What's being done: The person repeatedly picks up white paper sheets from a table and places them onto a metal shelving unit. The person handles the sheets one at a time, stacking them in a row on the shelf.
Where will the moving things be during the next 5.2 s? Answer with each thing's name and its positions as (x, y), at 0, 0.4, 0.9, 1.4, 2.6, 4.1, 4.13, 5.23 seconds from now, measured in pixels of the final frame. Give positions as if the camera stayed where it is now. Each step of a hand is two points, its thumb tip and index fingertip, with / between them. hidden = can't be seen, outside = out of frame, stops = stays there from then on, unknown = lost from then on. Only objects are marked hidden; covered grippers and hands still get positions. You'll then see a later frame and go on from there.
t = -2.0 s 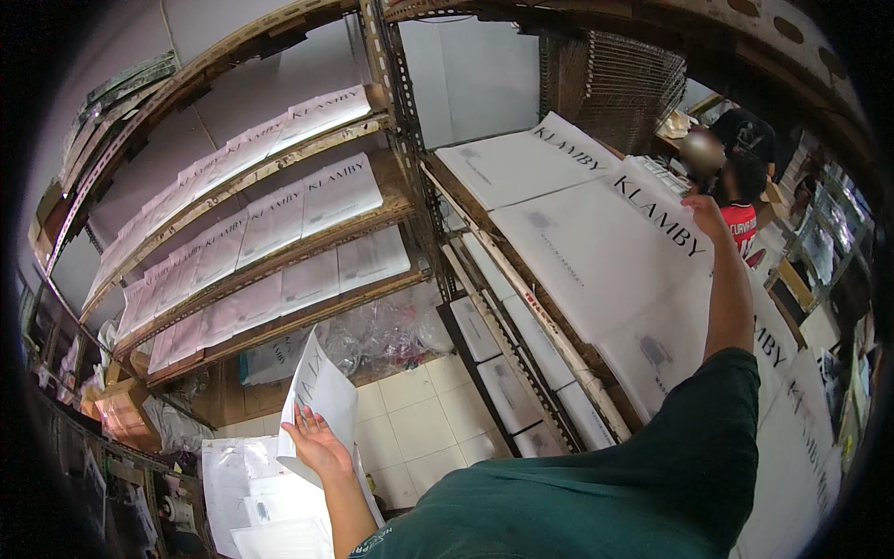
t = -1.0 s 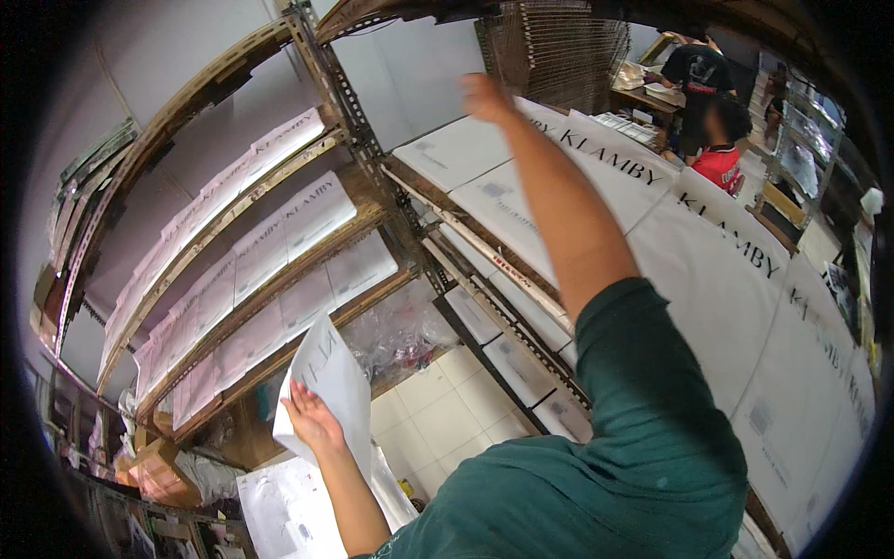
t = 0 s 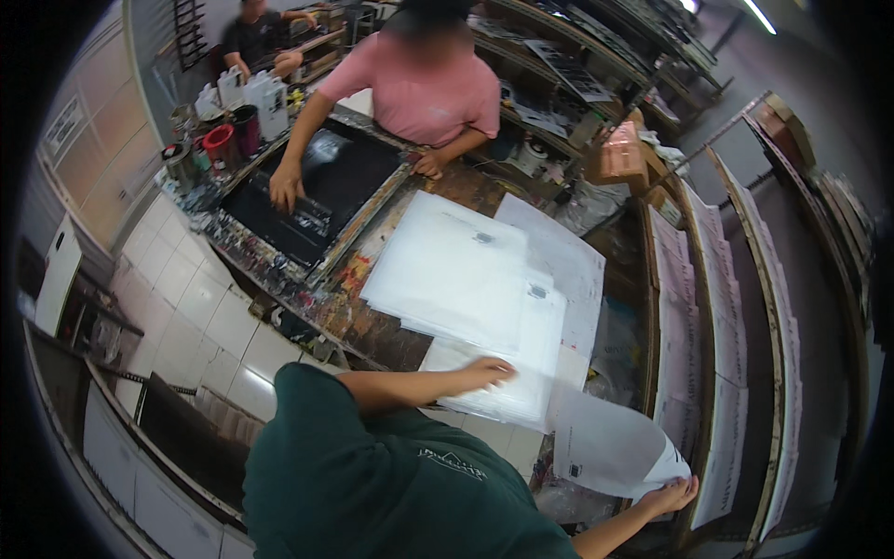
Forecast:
white KLAMBY printed sheet: (612, 444) (624, 465) (629, 445) (647, 455) (624, 515) outside outside outside
white KLAMBY printed sheet: hidden hidden hidden (365, 188) (435, 229) (576, 526) (576, 527) outside
left hand: (512, 375)/(513, 374) (423, 376)/(407, 368) (419, 376)/(404, 368) (437, 335)/(427, 323) (446, 271)/(453, 275) (572, 454)/(572, 472) (571, 455)/(572, 473) (567, 473)/(564, 496)
right hand: (687, 479)/(697, 474) (688, 451)/(701, 450) (684, 456)/(695, 451) (684, 469)/(694, 463) (667, 529)/(682, 525) unknown

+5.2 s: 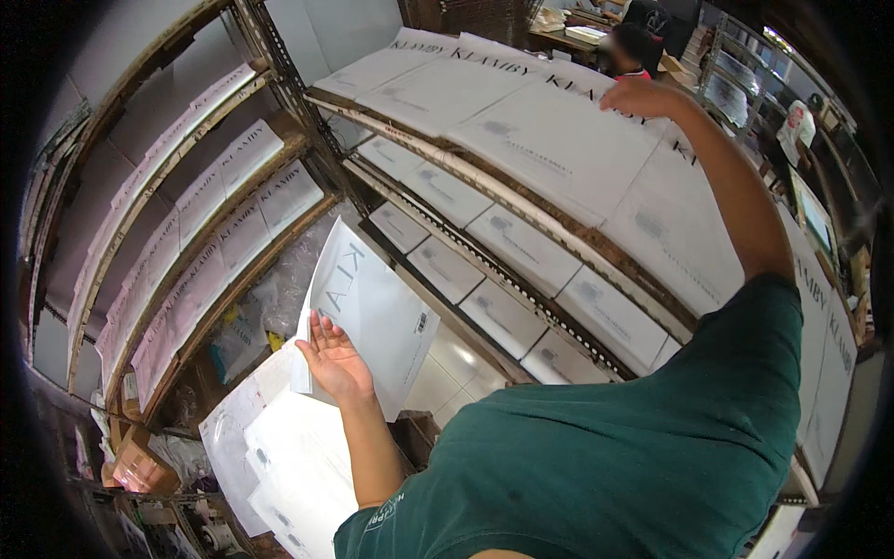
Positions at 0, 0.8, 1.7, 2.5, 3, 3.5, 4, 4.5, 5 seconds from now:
white KLAMBY printed sheet: (366, 319) (370, 321) (366, 355) (371, 303) (371, 322) (362, 328) (414, 259) (704, 226) (686, 238)
white KLAMBY printed sheet: hidden hidden hidden hidden outside (330, 553) (262, 440) (293, 357) (312, 319)
left hand: (294, 344)/(311, 319) (317, 333)/(337, 312) (364, 372)/(379, 353) (387, 504)/(389, 497) (371, 536)/(370, 530) (313, 505)/(311, 494) (241, 415)/(237, 389) (286, 349)/(289, 322) (298, 358)/(303, 331)
right hand: (618, 105)/(608, 109) (619, 147)/(593, 131) (374, 348)/(364, 346) (365, 262)/(352, 255) (365, 259)/(352, 255) (345, 262)/(334, 260) (433, 148)/(397, 141) (782, 146)/(766, 129) (749, 166)/(734, 155)

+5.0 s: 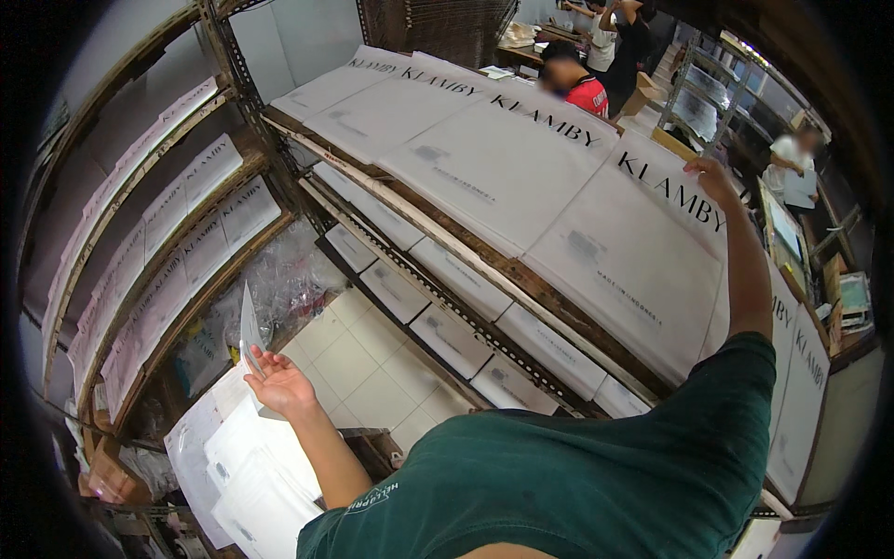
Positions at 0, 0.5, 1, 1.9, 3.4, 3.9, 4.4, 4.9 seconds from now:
white KLAMBY printed sheet: (636, 259) (635, 257) (617, 246) stops
white KLAMBY printed sheet: (253, 342) (263, 337) (292, 315) (331, 371) (310, 321) (288, 345) (707, 357) (735, 352)
white KLAMBY printed sheet: hidden hidden hidden hidden outside (268, 531) (256, 378) (337, 417)
left hand: (243, 378)/(248, 353) (249, 370)/(254, 346) (250, 321)/(261, 301) (343, 404)/(360, 390) outside/(318, 545) (236, 484)/(234, 468) (259, 380)/(269, 370) (334, 414)/(349, 408)
right hand: (706, 183)/(690, 172) (706, 178)/(692, 167) (424, 63)/(411, 53) (311, 267)/(307, 267) (306, 246)/(298, 242) (352, 259)/(335, 244) (841, 284)/(834, 261) (799, 276)/(794, 268)

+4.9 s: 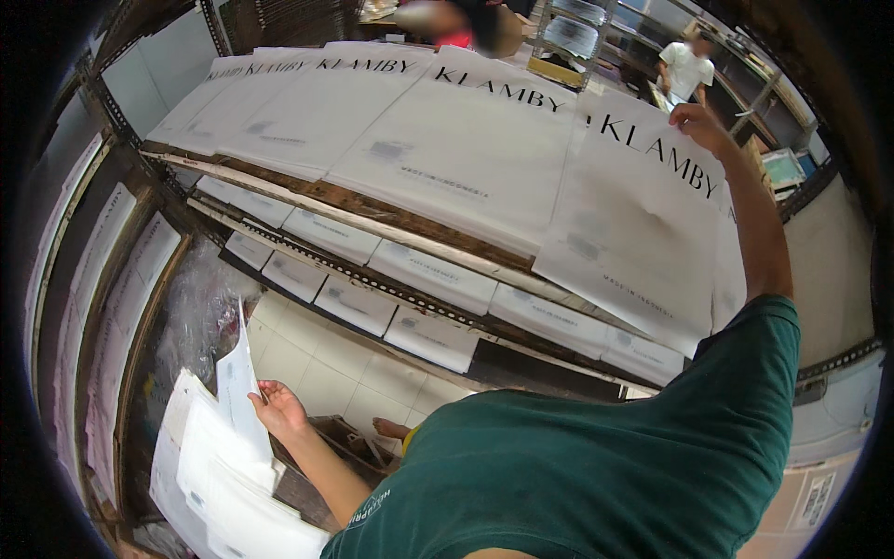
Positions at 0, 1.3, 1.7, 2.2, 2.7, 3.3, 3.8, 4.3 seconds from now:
white KLAMBY printed sheet: (636, 224) (622, 212) (597, 205) stops
white KLAMBY printed sheet: (243, 391) (307, 372) (294, 347) (288, 377) (333, 334) (336, 341) (358, 327) (626, 354)
left hand: (247, 394)/(257, 383) (262, 396)/(275, 386) (238, 371)/(251, 358) (277, 386)/(292, 364) (315, 441)/(325, 415) (300, 476)/(307, 459) (305, 423)/(318, 416) (360, 396)/(359, 402)
right hand: (686, 130)/(678, 125) (593, 108)/(582, 93) (213, 299)/(203, 265) (270, 363)/(268, 349) (326, 285)/(308, 281) (317, 281)/(302, 278) (399, 305)/(376, 295) (739, 361)/(736, 347)

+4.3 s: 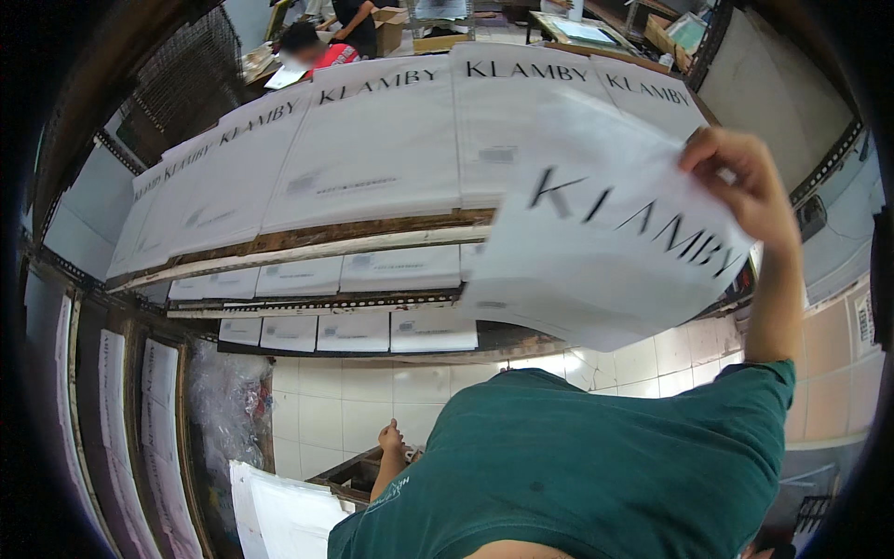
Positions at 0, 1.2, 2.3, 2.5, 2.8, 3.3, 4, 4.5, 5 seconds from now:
white KLAMBY printed sheet: (608, 238) (655, 142) (672, 131) (672, 131) (672, 131) (672, 131) (672, 131) hidden hidden
left hand: (394, 422)/(396, 429) (443, 449)/(442, 455) (442, 428)/(435, 435) (443, 418)/(434, 423) (419, 417)/(409, 423) (379, 478)/(365, 483) (392, 467)/(382, 467) (381, 460)/(374, 461) (315, 475)/(314, 472)
right hand: (714, 177)/(702, 162) (652, 68)/(642, 62) (570, 21)/(547, 8) (461, 28)/(414, 24) (63, 280)/(38, 324) (246, 502)/(226, 505) (410, 365)/(399, 357) (419, 360)/(413, 351) (315, 367)/(309, 368)

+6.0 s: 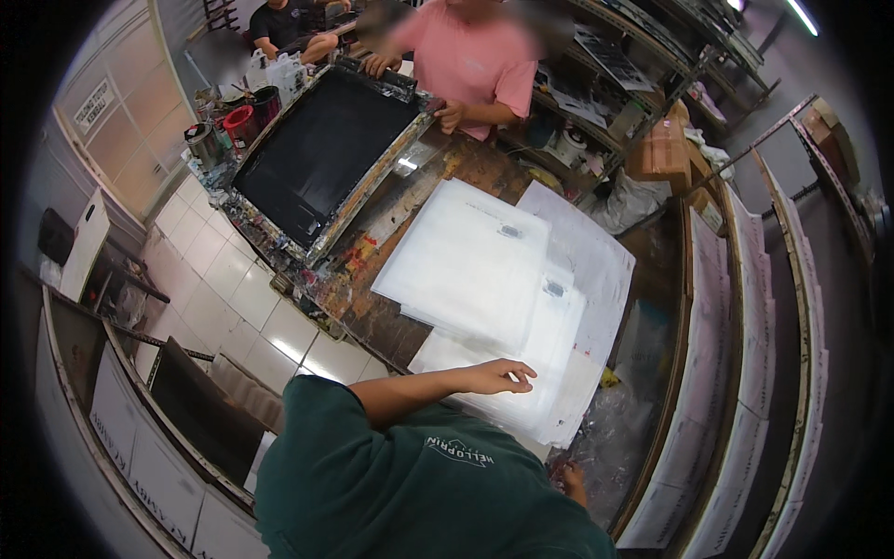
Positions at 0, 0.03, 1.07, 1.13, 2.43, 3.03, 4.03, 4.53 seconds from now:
white KLAMBY printed sheet: hidden hidden (373, 173) (373, 173) (564, 304) (671, 423) (664, 426) (651, 429)
left hand: (528, 389)/(534, 378) (526, 386)/(532, 375) (464, 310)/(463, 301) (453, 298)/(453, 289) (599, 358)/(594, 354) (617, 434)/(628, 404) (596, 324)/(637, 325) (583, 316)/(632, 320)
right hand: (559, 469)/(564, 461) (559, 468)/(564, 460) (578, 460)/(577, 454) (578, 463)/(577, 456) (600, 426)/(597, 418) (692, 411)/(696, 389) (699, 471)/(704, 446) (692, 472)/(695, 446)

